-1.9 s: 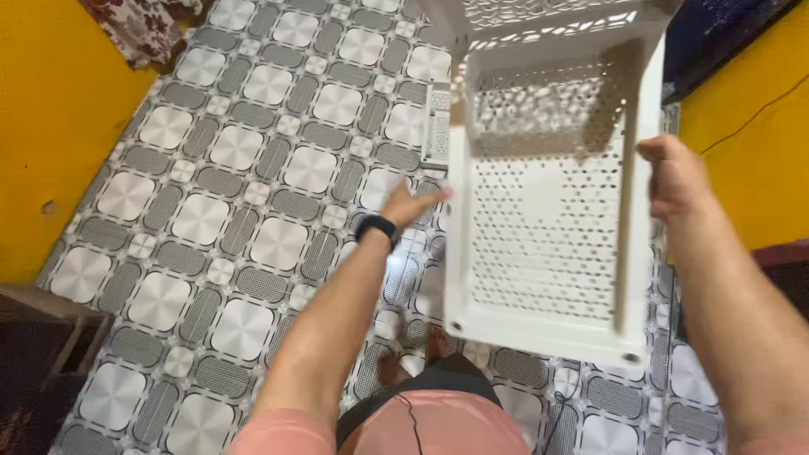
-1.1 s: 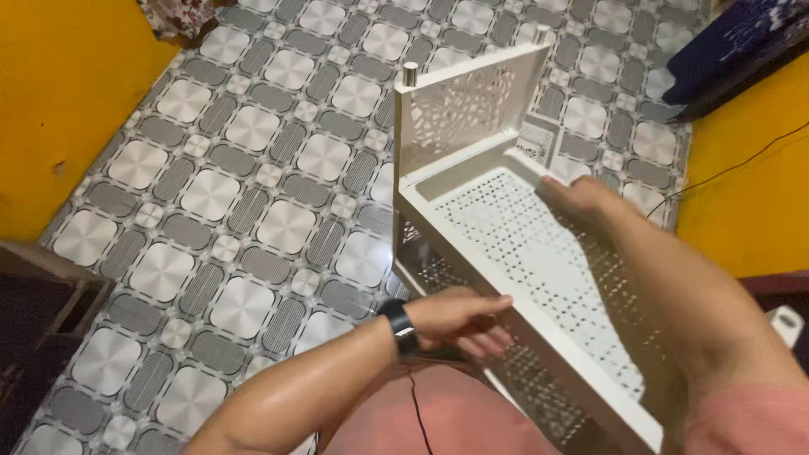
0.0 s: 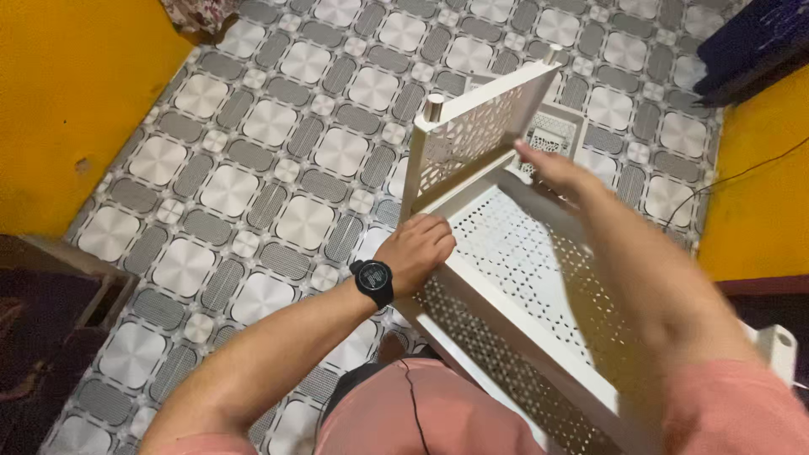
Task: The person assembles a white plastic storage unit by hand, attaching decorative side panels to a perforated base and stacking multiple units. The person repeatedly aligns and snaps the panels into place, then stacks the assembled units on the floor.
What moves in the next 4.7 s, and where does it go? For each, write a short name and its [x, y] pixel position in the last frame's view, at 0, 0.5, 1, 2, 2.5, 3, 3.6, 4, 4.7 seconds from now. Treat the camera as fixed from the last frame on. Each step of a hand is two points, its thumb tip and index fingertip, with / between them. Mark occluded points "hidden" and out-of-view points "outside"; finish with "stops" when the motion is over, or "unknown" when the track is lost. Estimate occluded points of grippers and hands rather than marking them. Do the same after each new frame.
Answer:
white plastic storage rack with lattice side panels: [537, 284] [543, 292] [544, 285] [549, 305] [552, 300] [546, 298] [543, 296] [544, 293] [540, 300]
left hand: [439, 252]/[444, 246] [424, 268]/[437, 244] [431, 263]/[445, 223] [418, 226]/[419, 227] [422, 226]/[422, 222] [415, 236]/[415, 220] [417, 229]/[415, 214] [417, 226]/[414, 215] [419, 221]/[418, 214]
right hand: [517, 149]/[526, 174] [488, 168]/[495, 192] [495, 168]/[511, 198] [483, 211]/[478, 191] [456, 225]/[437, 213] [442, 230]/[425, 221] [470, 189]/[458, 178] [463, 184]/[459, 177] [456, 235]/[442, 202]

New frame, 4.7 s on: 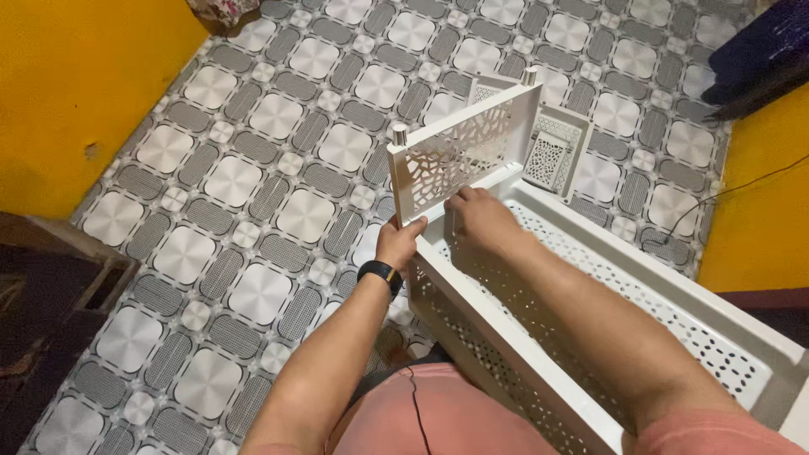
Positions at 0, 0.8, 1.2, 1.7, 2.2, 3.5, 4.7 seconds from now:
right hand: [461, 235]/[449, 202] [487, 199]/[486, 186] [503, 208]/[504, 163] [483, 213]/[469, 197] [450, 207]/[454, 205] [515, 164]/[526, 176] [496, 167]/[497, 188]

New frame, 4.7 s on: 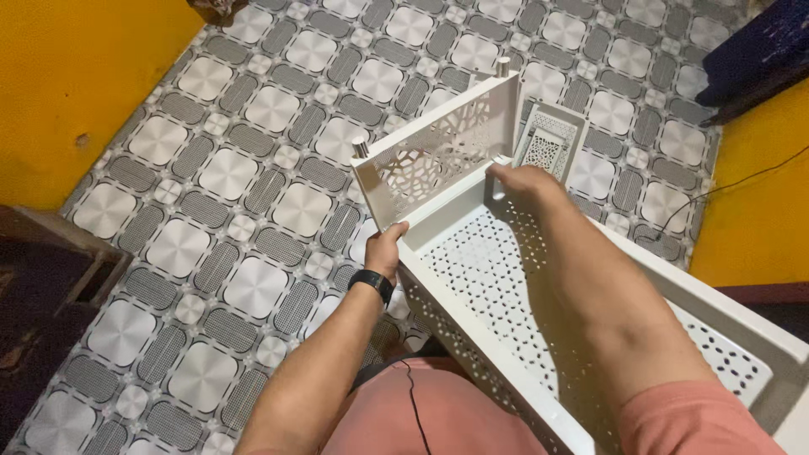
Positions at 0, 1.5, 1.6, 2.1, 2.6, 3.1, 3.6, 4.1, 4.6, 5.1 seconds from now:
white plastic storage rack with lattice side panels: [525, 301] [539, 306] [540, 306] [538, 304] [534, 307] [532, 308] [529, 310] [530, 310] [525, 305] [530, 304]
left hand: [404, 223]/[408, 223] [417, 221]/[411, 224] stops
right hand: [485, 167]/[487, 188] [440, 210]/[490, 175] [439, 207]/[485, 174] [453, 217]/[445, 216] [474, 211]/[455, 202] [482, 204]/[470, 197] [495, 203]/[489, 192] [508, 181]/[525, 205] [517, 172]/[512, 182] [514, 168]/[532, 190]

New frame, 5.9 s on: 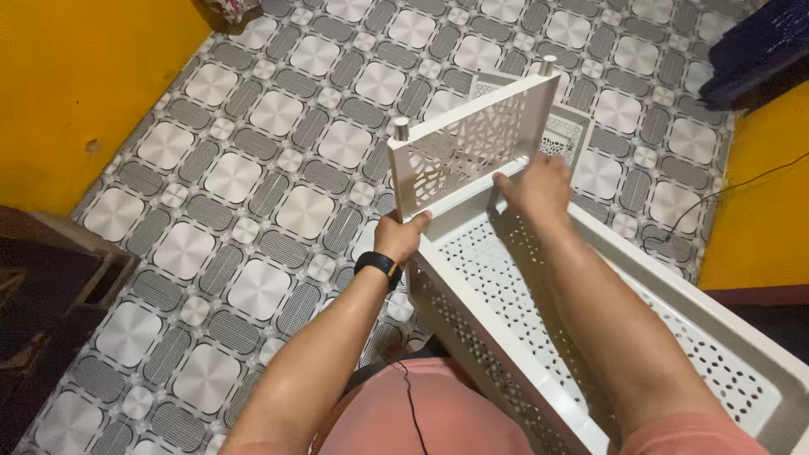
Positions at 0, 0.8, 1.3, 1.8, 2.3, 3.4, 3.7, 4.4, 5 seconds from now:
right hand: [499, 175]/[537, 158] [462, 220]/[461, 212] [452, 224]/[441, 213] [456, 224]/[438, 219] [446, 226]/[432, 219] [485, 199]/[473, 185] [485, 198]/[474, 195] [512, 187]/[506, 180] [509, 209]/[506, 169]

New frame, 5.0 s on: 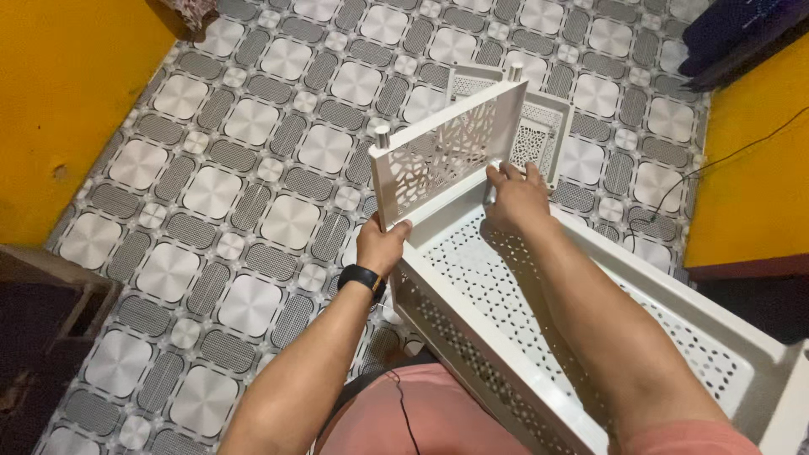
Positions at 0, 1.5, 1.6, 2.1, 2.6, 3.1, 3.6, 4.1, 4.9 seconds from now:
left hand: [406, 219]/[400, 210] [401, 234]/[405, 226] [403, 245]/[403, 226] [383, 237]/[394, 237] [391, 231]/[389, 227] [398, 231]/[397, 225] [397, 232]/[395, 222] [393, 233]/[392, 219] [389, 234]/[388, 223]
right hand: [495, 205]/[490, 165] [415, 240]/[409, 236] [419, 243]/[407, 233] [419, 244]/[395, 229] [427, 232]/[404, 221] [446, 211]/[434, 209] [476, 190]/[468, 183] [485, 166]/[500, 180] [486, 166]/[490, 179]

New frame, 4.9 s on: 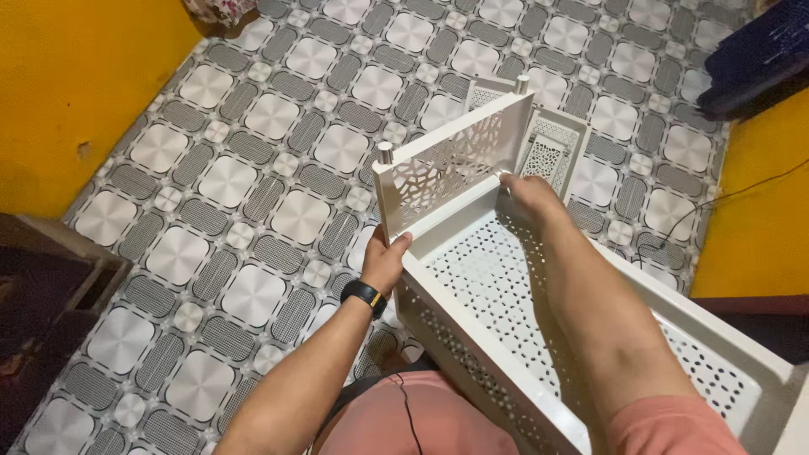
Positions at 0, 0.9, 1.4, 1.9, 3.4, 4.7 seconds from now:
white plastic storage rack with lattice side panels: [528, 316] [538, 289] [488, 235] [522, 255] [519, 285] [498, 270]
left hand: [409, 235]/[409, 224] [421, 234]/[409, 224] [495, 272]/[480, 230] [470, 267]/[459, 234] [474, 277]/[460, 250] [456, 264]/[442, 241]
right hand: [509, 178]/[512, 191] [438, 323]/[456, 259] [545, 235]/[544, 226] [607, 243]/[596, 229] [465, 176]/[494, 147] unknown

